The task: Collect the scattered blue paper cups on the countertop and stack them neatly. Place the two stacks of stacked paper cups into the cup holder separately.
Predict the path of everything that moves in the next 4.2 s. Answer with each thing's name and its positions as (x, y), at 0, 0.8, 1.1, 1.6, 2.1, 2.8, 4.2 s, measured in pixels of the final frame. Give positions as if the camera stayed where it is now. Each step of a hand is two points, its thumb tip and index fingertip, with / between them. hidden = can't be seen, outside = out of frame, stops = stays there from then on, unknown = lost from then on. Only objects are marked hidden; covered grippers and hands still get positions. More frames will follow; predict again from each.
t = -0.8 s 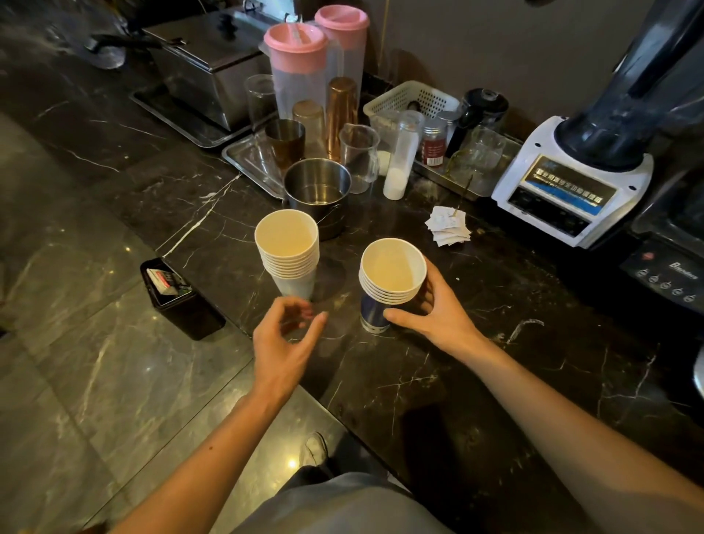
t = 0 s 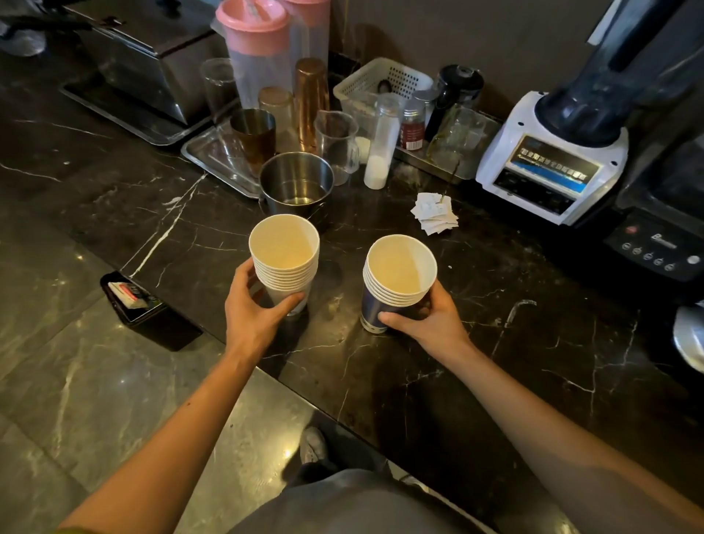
stack of white paper cups: (286, 266) (655, 462) outside hidden hidden hidden hidden
stack of blue paper cups: (394, 285) outside outside hidden hidden hidden hidden
left hand: (304, 295)/(263, 256) (620, 482)/(601, 388) outside unknown
right hand: (381, 317)/(406, 270) outside outside unknown

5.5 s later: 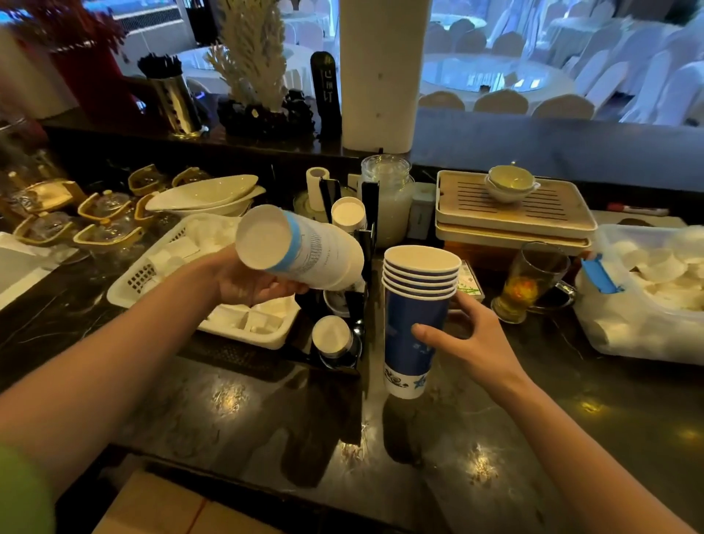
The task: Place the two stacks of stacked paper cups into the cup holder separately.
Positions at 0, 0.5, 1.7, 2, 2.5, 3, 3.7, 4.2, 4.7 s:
stack of white paper cups: (305, 250) (343, 270) (329, 268) stops
stack of blue paper cups: (416, 322) (406, 314) (389, 320) (384, 320) (398, 319) (379, 281) (326, 308) (322, 330) (320, 350)
left hand: (311, 258)/(314, 276) (334, 258)/(328, 279) (329, 280)/(321, 239) (360, 319)/(358, 240) (376, 331)/(364, 243) (364, 327)/(345, 259) (319, 354)/(316, 303) (327, 370)/(329, 324) (317, 347)/(324, 321)
right hand: (414, 330)/(431, 287) (408, 323)/(424, 278) (390, 313)/(404, 277) (397, 302)/(403, 270) (428, 276)/(406, 268) (413, 289)/(397, 260) (354, 309)/(343, 299) (348, 326)/(347, 317) (323, 340)/(325, 317)

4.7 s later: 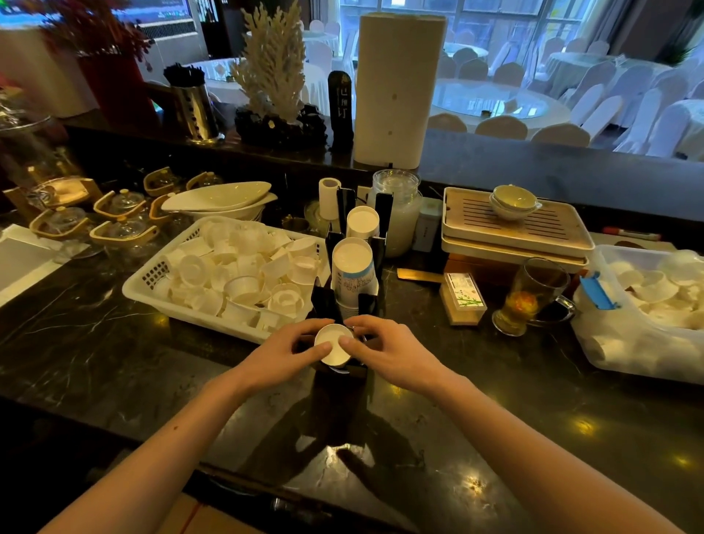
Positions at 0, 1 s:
right hand: (340, 337)/(340, 318) (359, 349)/(361, 322)

